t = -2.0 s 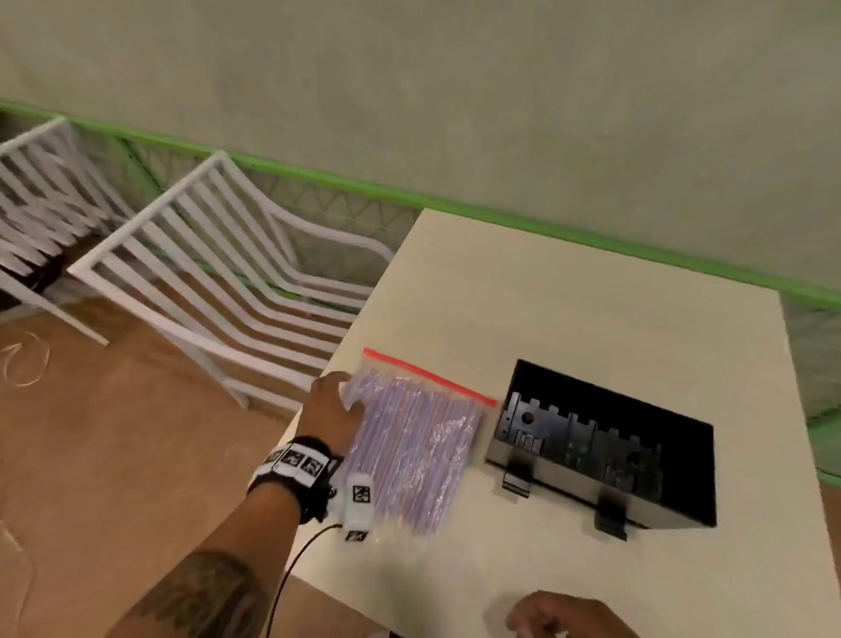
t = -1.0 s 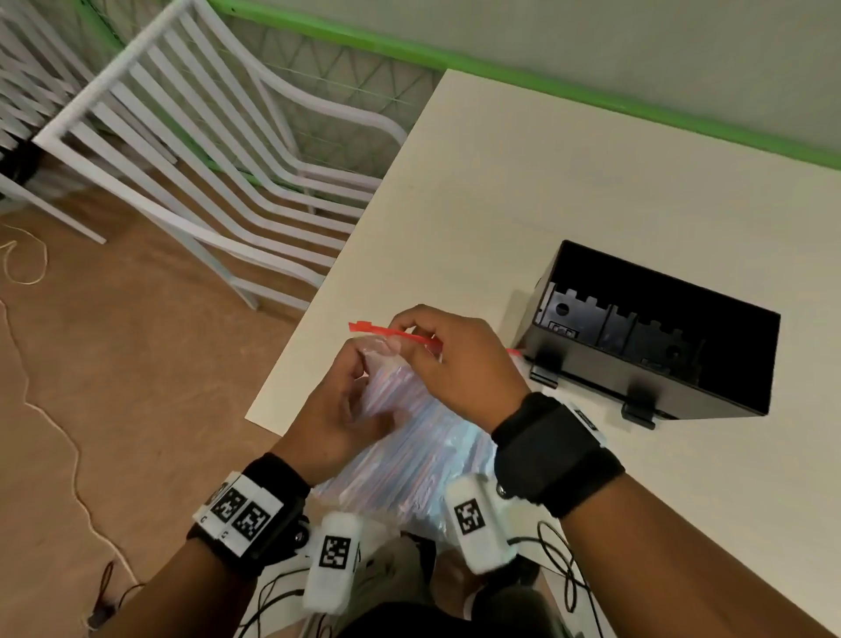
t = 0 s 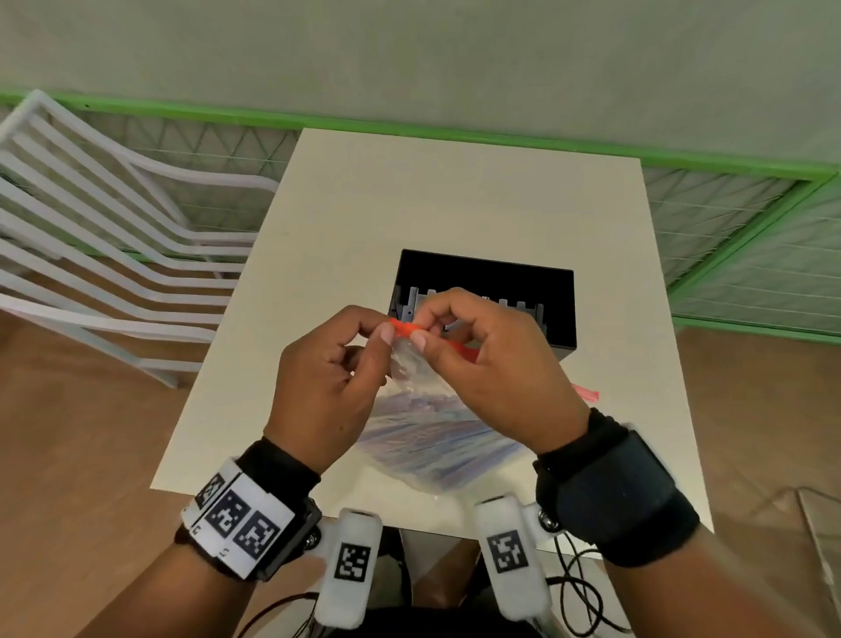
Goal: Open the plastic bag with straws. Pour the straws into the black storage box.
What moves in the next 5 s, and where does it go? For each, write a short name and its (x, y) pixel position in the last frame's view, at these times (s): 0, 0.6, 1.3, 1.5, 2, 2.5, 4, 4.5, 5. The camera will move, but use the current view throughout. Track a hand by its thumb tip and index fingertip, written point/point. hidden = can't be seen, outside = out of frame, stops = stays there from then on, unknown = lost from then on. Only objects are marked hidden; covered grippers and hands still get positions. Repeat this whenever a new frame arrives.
clear plastic bag with red zipper: (434, 418) (424, 382) (449, 353) (447, 331) (430, 326) (426, 338) (458, 303) (427, 304) (439, 319)
bunch of striped straws: (434, 441) (429, 404) (458, 373) (459, 358) (445, 351) (452, 343) (443, 312) (464, 277) (484, 310)
left hand: (387, 323)/(397, 341) (327, 351)/(336, 332) (505, 481)/(482, 409) (512, 423)/(502, 370) (485, 393)/(479, 339) (501, 436)/(489, 365) (481, 386)/(474, 320) (495, 340)/(475, 265) (518, 351)/(500, 260)
right hand: (417, 336)/(416, 334) (539, 382)/(534, 381) (553, 304)/(537, 295) (556, 289)/(533, 291) (564, 303)/(547, 299) (589, 226)/(523, 270) (489, 368)/(462, 339) (506, 279)/(473, 241) (469, 336)/(438, 304)

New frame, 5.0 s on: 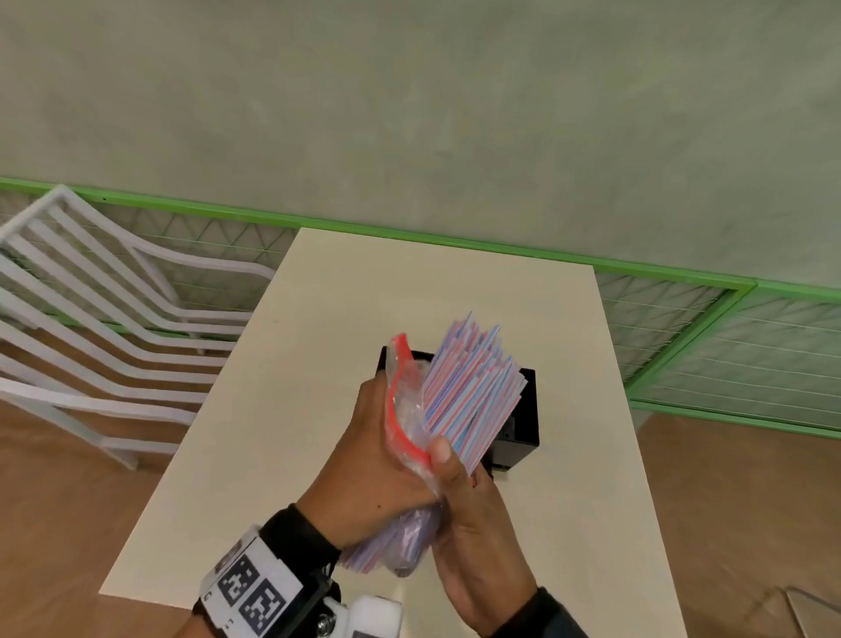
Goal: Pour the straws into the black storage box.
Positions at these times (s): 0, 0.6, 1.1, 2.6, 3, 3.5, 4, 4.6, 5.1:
clear plastic bag with red zipper: (409, 428) (404, 402) (426, 375) (442, 388) (434, 390) (439, 392) (430, 392) (424, 391) (416, 393)
bunch of striped straws: (447, 421) (424, 409) (452, 396) (464, 414) (465, 416) (474, 419) (464, 417) stops
left hand: (476, 458)/(460, 379) (423, 403)/(427, 363) (444, 354)/(442, 358) (420, 377)/(431, 383) (405, 371)/(416, 380) (418, 389)/(432, 368) (398, 375)/(421, 354) (395, 371)/(409, 346) (386, 387)/(418, 354)
right hand: (433, 446)/(409, 411) (391, 401)/(327, 409) (438, 353)/(395, 341) (451, 372)/(428, 368) (418, 378)/(408, 376) (424, 390)/(400, 398) (416, 415)/(392, 413) (425, 418)/(404, 417) (407, 425)/(386, 417)

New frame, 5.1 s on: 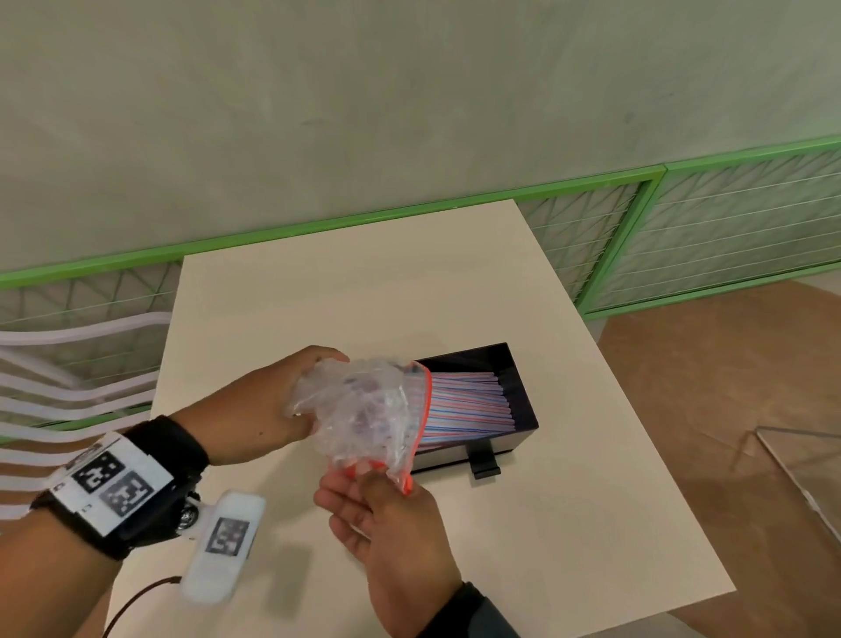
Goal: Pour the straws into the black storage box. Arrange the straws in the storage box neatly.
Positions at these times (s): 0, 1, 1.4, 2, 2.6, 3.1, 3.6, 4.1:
clear plastic bag with red zipper: (365, 414) (310, 413) (296, 427) (262, 512) (342, 564) (308, 518) (263, 513) (263, 513)
bunch of striped straws: (436, 410) (436, 410) (436, 410) (436, 410) (436, 410) (414, 414) (413, 420) (414, 410)
left hand: (326, 424)/(350, 372) (244, 397)/(270, 387) (241, 438)/(275, 411) (216, 594)/(220, 497) (335, 587)/(304, 526) (255, 450)/(262, 436) (323, 370)/(352, 359) (342, 393)/(343, 367)
right hand: (363, 462)/(335, 462) (298, 480)/(268, 489) (294, 494)/(267, 497) (346, 548)/(324, 522) (423, 631)/(390, 579) (473, 401)/(449, 374) (425, 449)/(406, 409) (421, 442)/(405, 406)

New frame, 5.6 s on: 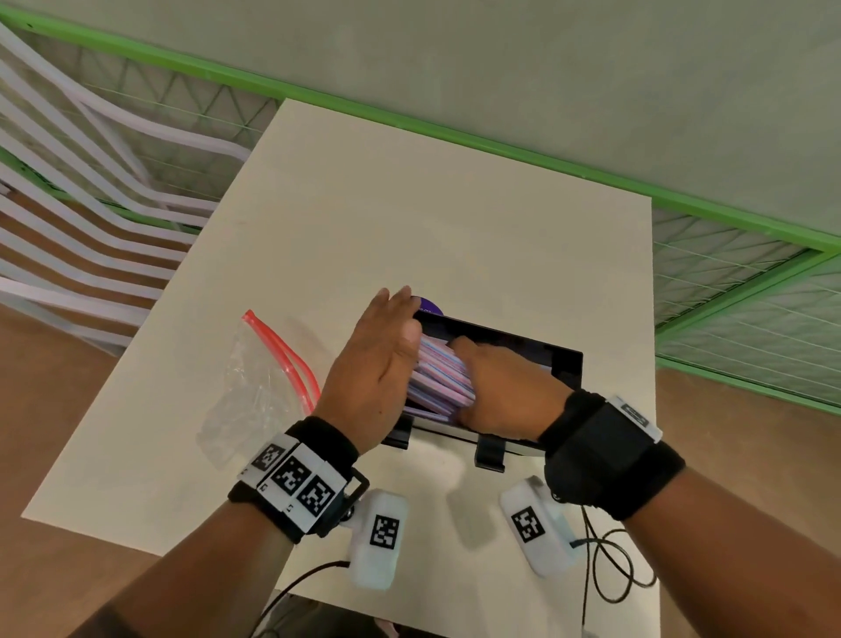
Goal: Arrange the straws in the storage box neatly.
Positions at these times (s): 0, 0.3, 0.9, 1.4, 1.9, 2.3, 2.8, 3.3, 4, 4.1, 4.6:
bunch of striped straws: (447, 379) (456, 381) (458, 385) (455, 385) (451, 380) (456, 381) (465, 384) (468, 382) (472, 386) stops
black storage box: (480, 385) (480, 385) (490, 386) (489, 388) (489, 384) (492, 384) (495, 387) stops
left hand: (402, 322)/(415, 292) (425, 338)/(434, 293) (402, 325)/(413, 303) (410, 331)/(419, 306) (394, 340)/(412, 308) (396, 363)/(428, 312) (400, 346)/(424, 323) (407, 351)/(425, 323) (406, 342)/(423, 323) stops
right hand: (449, 417)/(450, 362) (452, 420)/(454, 364) (463, 431)/(458, 365) (447, 423)/(446, 383) (464, 405)/(454, 358) (445, 416)/(439, 351) (478, 423)/(468, 377) (486, 416)/(479, 372) (476, 400)/(484, 369) (478, 417)/(483, 377) (502, 407)/(488, 361)

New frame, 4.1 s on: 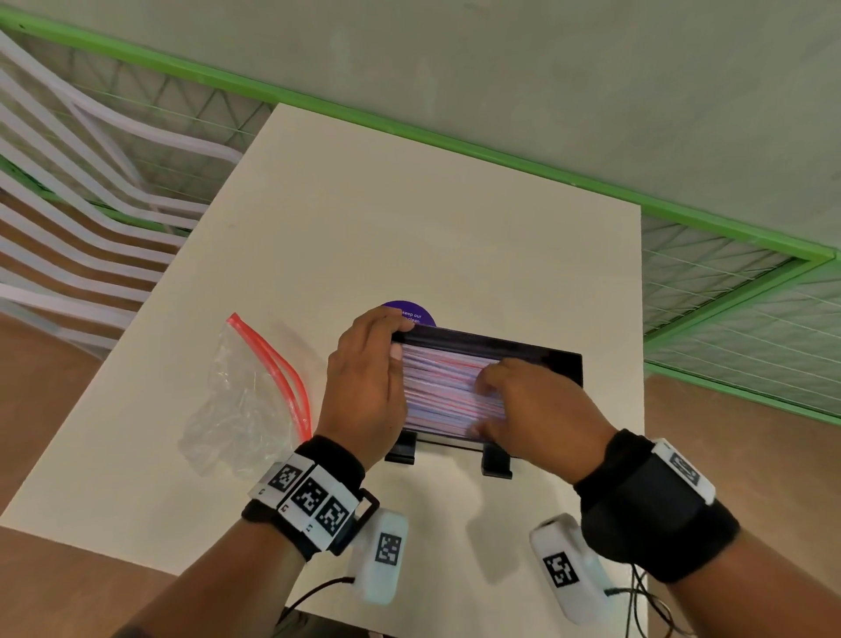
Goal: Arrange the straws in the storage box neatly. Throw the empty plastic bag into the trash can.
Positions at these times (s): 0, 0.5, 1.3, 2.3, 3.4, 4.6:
clear plastic bag with red zipper: (244, 405) (244, 405) (244, 405) (244, 405) (251, 454) (497, 473)
bunch of striped straws: (460, 392) (473, 395) (485, 393) (527, 423) stops
black storage box: (482, 395) (483, 393) (484, 396) (490, 398) (498, 405) (498, 405)
left hand: (391, 345)/(409, 328) (391, 344)/(408, 326) (392, 346)/(409, 328) (377, 338)/(396, 318) (258, 488)/(239, 426) (527, 458)/(530, 411)
right hand: (464, 423)/(471, 383) (489, 413)/(476, 366) (461, 414)/(489, 433) (543, 477)/(577, 377) (494, 546)/(498, 482) (535, 457)/(493, 450)

